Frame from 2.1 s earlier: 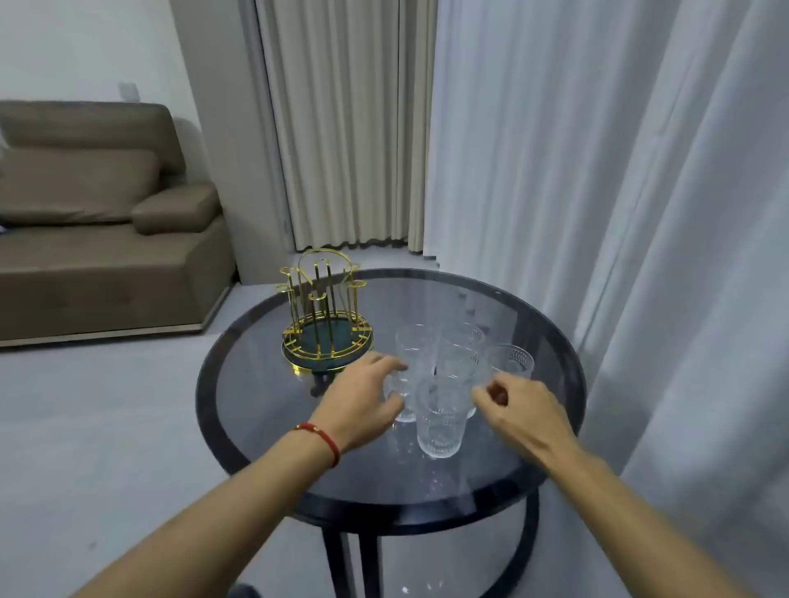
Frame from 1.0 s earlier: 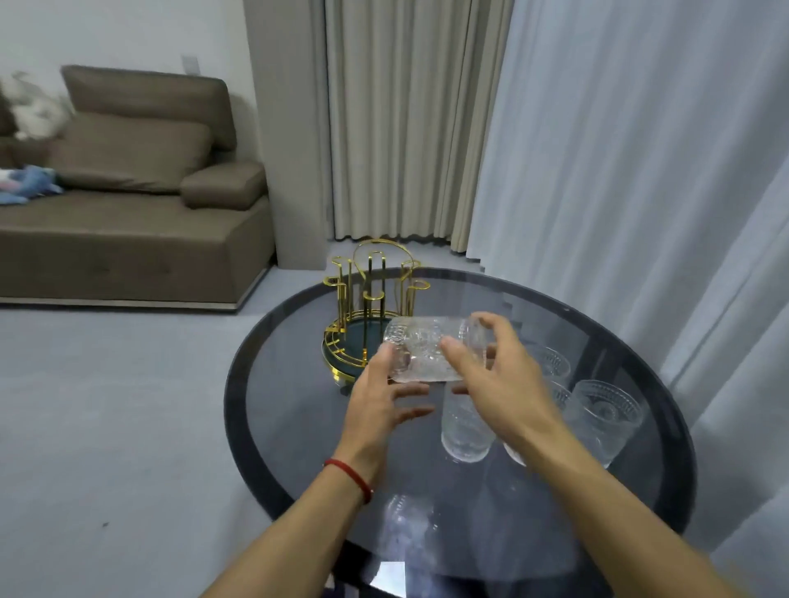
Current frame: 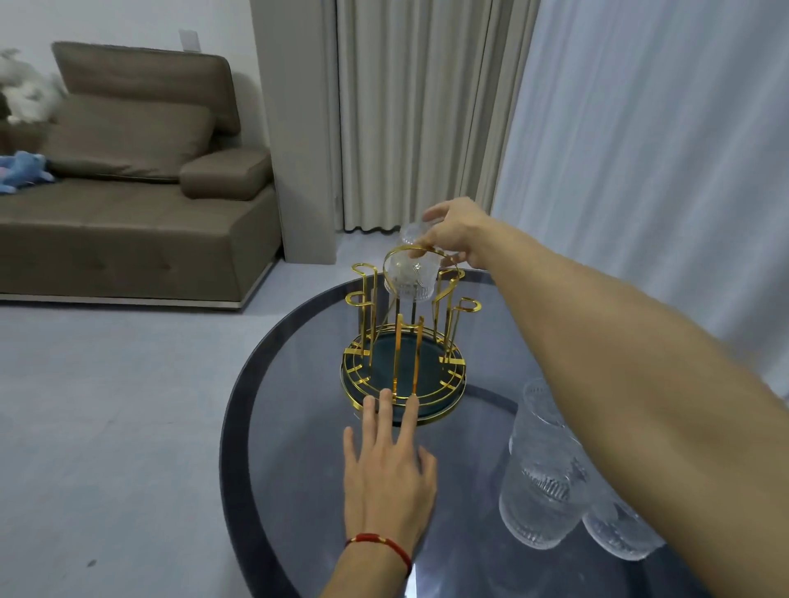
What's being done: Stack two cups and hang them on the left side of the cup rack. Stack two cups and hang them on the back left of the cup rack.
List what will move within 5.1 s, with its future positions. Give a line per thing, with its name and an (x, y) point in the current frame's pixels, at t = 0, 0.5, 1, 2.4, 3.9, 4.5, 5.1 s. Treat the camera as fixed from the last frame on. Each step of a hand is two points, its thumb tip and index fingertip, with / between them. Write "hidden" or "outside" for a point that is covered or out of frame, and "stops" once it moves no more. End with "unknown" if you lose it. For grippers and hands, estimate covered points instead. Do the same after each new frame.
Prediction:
clear textured glass cup: (414, 261) (408, 288) stops
clear textured glass cup: (542, 493) (542, 493) (542, 493) (480, 448) (364, 287) (361, 295) (365, 298)
left hand: (424, 437)/(409, 386) (421, 438)/(410, 386) (418, 440)/(408, 388) (478, 444)/(474, 411) (430, 452)/(403, 394) (427, 457)/(399, 400) (514, 497)/(482, 420)
right hand: (407, 256)/(420, 225) (416, 279)/(399, 249) (484, 261)/(463, 253) (533, 443)/(519, 394) (338, 266)/(356, 236) (358, 268)/(366, 246) (611, 504)/(658, 441)

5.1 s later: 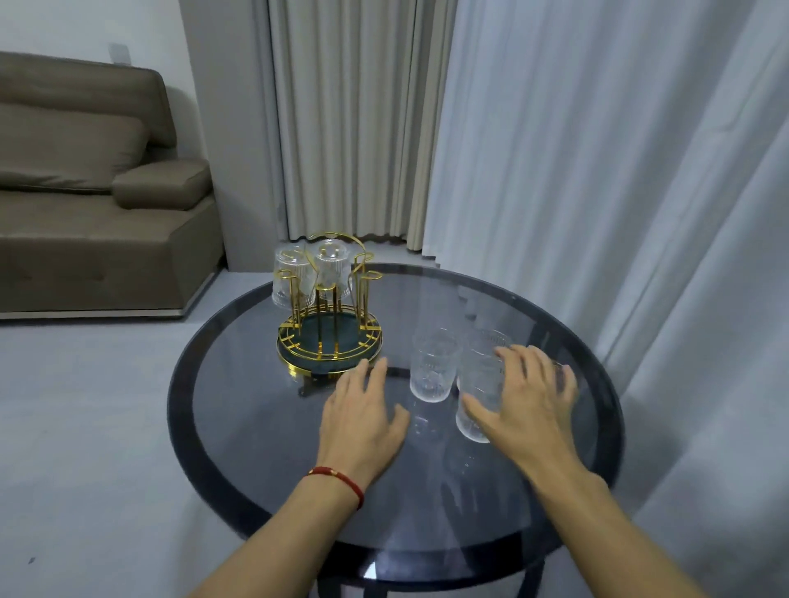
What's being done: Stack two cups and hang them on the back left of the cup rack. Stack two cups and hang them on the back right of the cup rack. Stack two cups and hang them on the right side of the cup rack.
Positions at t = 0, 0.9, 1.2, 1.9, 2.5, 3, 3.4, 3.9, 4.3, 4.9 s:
clear textured glass cup: (481, 402) (437, 390) (416, 367) (411, 237) (373, 251) (365, 276) stops
clear textured glass cup: (433, 366) (433, 366) (433, 366) (433, 366) (433, 366) (433, 366) (433, 366) (426, 351) (380, 368) (406, 355)
left hand: (400, 400)/(379, 353) (468, 399)/(429, 350) (405, 354)/(400, 347) (360, 382)/(334, 346) (360, 382)/(334, 342) (359, 383)/(334, 344) (356, 386)/(334, 347) (399, 350)/(383, 331) (405, 381)/(383, 342) (333, 387)/(312, 356)
right hand: (463, 395)/(497, 353) (421, 432)/(436, 334) (437, 351)/(440, 324) (409, 217)/(436, 201) (365, 249)/(372, 214) (364, 278)/(361, 241) (407, 330)/(424, 309) (410, 378)/(415, 315) (370, 406)/(378, 317) (408, 355)/(420, 320)

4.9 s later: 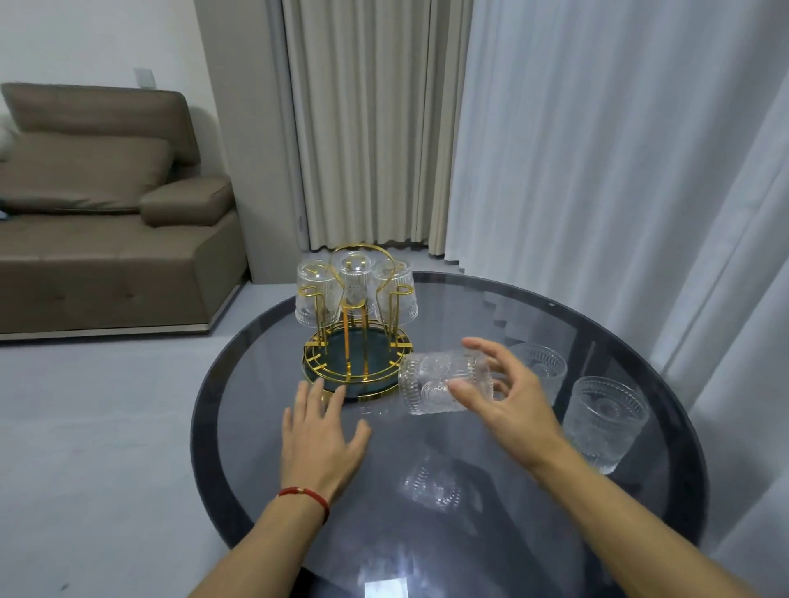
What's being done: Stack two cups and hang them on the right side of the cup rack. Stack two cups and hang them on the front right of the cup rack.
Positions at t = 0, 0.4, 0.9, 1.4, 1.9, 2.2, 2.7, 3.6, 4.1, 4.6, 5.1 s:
clear textured glass cup: (445, 381) (391, 286) (314, 270) (314, 320) stops
clear textured glass cup: (603, 423) (603, 423) (603, 423) (603, 423) (603, 423) (603, 423) (600, 421) (455, 402) (443, 305) (398, 299) (396, 316)
left hand: (363, 413)/(339, 379) (376, 418)/(353, 370) (375, 419)/(352, 372) (372, 420)/(353, 372) (369, 426)/(353, 376) (397, 433)/(385, 385) (466, 443)/(458, 412) (456, 388)/(430, 374) (388, 416)/(359, 375) stops
right hand: (448, 381)/(460, 341) (389, 277)/(423, 232) (299, 263)/(309, 220) (295, 307)/(313, 276) (324, 317)/(328, 285) (451, 383)/(442, 344) (566, 422)/(653, 394) (481, 386)/(469, 375) (454, 282)/(480, 264) (378, 276)/(405, 248) (372, 303)/(406, 266)

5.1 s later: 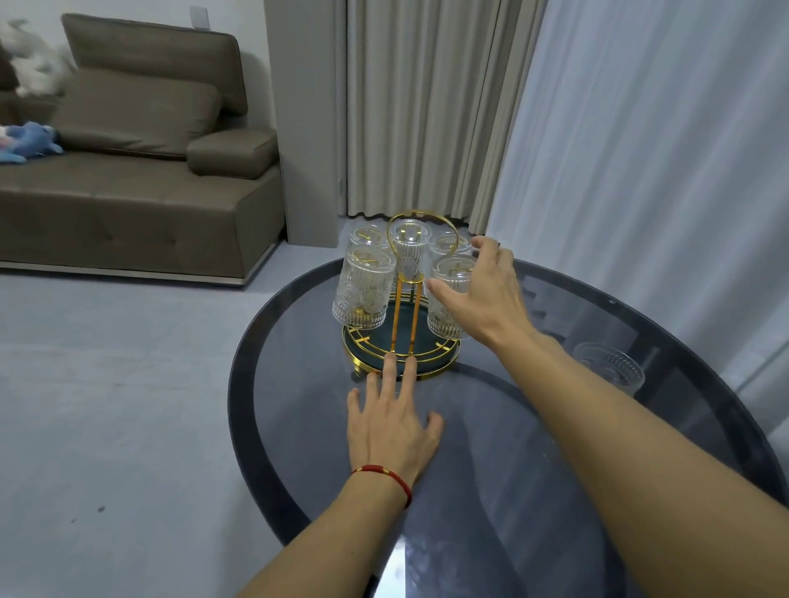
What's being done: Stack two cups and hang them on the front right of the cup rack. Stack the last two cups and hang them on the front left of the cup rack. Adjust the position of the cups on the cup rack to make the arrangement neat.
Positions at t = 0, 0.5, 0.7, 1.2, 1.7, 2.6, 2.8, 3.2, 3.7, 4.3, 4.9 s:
clear textured glass cup: (608, 371) (608, 371) (599, 390) (532, 428) (499, 373) (407, 303) stops
left hand: (433, 405)/(409, 352) (460, 420)/(454, 361) (487, 425)/(483, 370) (536, 398)/(495, 384) (421, 369)/(432, 370) (427, 413)/(409, 357) (426, 414)/(408, 359) (430, 413)/(411, 358) stops
right hand: (430, 279)/(471, 241) (559, 397)/(651, 376) (564, 400)/(628, 387) (510, 470)/(529, 391) (502, 379)/(530, 333) (394, 277)/(410, 252) (385, 279)/(404, 258) (414, 272)/(431, 248) (442, 282)/(469, 243) (461, 281)/(464, 258) (476, 289)/(473, 258)

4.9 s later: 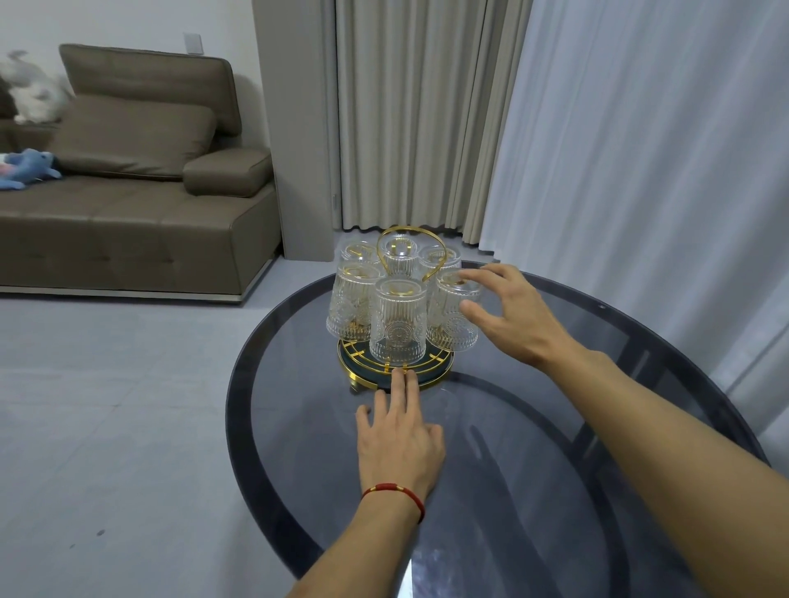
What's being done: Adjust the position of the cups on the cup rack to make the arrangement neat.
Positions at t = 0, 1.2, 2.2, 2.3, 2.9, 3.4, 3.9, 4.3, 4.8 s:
right hand: (463, 301)/(460, 271) (461, 253)/(443, 252) (443, 296)/(459, 253) (444, 295)/(460, 254) (406, 183)/(394, 244) (391, 184)/(393, 241) (395, 182)/(394, 233) (395, 171)/(385, 229) (356, 185)/(373, 250)

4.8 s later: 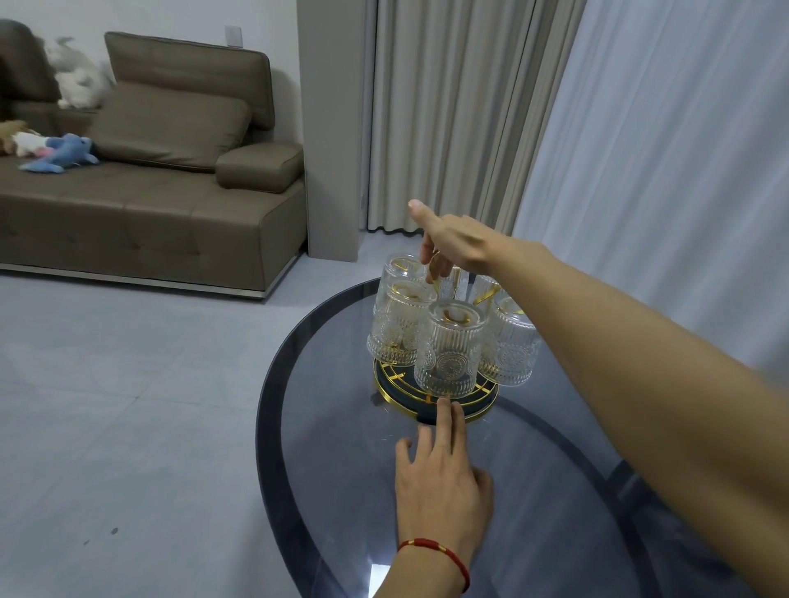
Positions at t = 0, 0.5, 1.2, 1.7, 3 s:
right hand: (413, 198)/(422, 268) (412, 198)/(417, 270) (423, 248)/(432, 242) (389, 301)/(427, 301) (440, 354)/(452, 301)

